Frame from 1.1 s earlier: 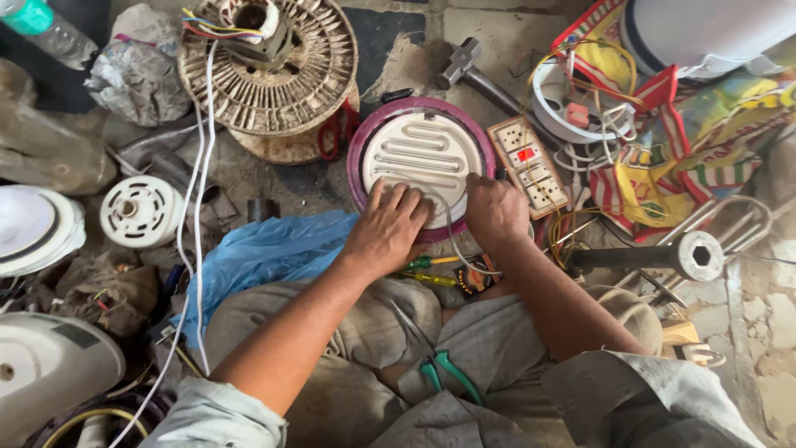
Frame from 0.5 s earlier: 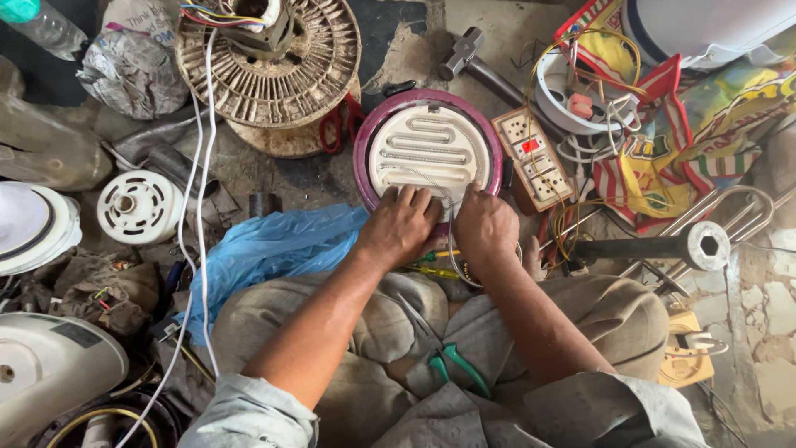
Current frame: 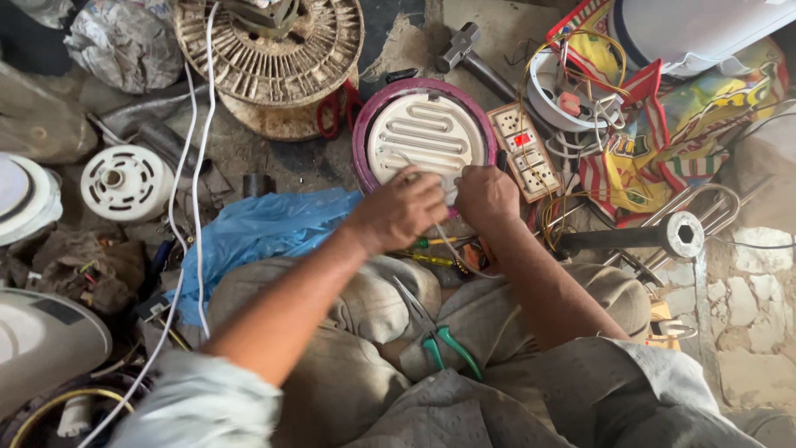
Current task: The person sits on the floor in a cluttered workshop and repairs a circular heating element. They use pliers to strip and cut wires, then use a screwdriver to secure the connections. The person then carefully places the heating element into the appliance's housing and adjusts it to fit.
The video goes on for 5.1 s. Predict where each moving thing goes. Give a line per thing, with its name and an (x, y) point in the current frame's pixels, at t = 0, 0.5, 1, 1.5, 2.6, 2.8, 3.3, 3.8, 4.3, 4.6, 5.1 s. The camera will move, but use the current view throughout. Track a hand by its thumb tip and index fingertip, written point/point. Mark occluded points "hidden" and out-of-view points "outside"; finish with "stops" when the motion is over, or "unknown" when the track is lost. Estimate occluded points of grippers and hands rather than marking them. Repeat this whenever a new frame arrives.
long grey coiled heating wire: (444, 236) (442, 210) (423, 225) (389, 194) (387, 112) (393, 123) (445, 183) (442, 184) (438, 182) (439, 184) (432, 183)
left hand: (439, 207)/(436, 207) (409, 239)/(437, 199) (448, 280)/(456, 260) (450, 226)/(449, 213) (410, 211)/(425, 205) (441, 216)/(438, 215) (482, 258)/(476, 252) (383, 114)/(375, 81) (386, 102)/(382, 100) (387, 110)/(384, 103) (363, 63)/(356, 59)
right hand: (455, 181)/(467, 185) (465, 188)/(469, 186) (463, 190)/(466, 189) (464, 182)/(471, 189) (469, 227)/(462, 192) (469, 224)/(459, 192) (468, 224)/(465, 197) (488, 215)/(472, 194) (497, 194)/(487, 175) (473, 177)/(486, 162) (508, 165)/(518, 158)

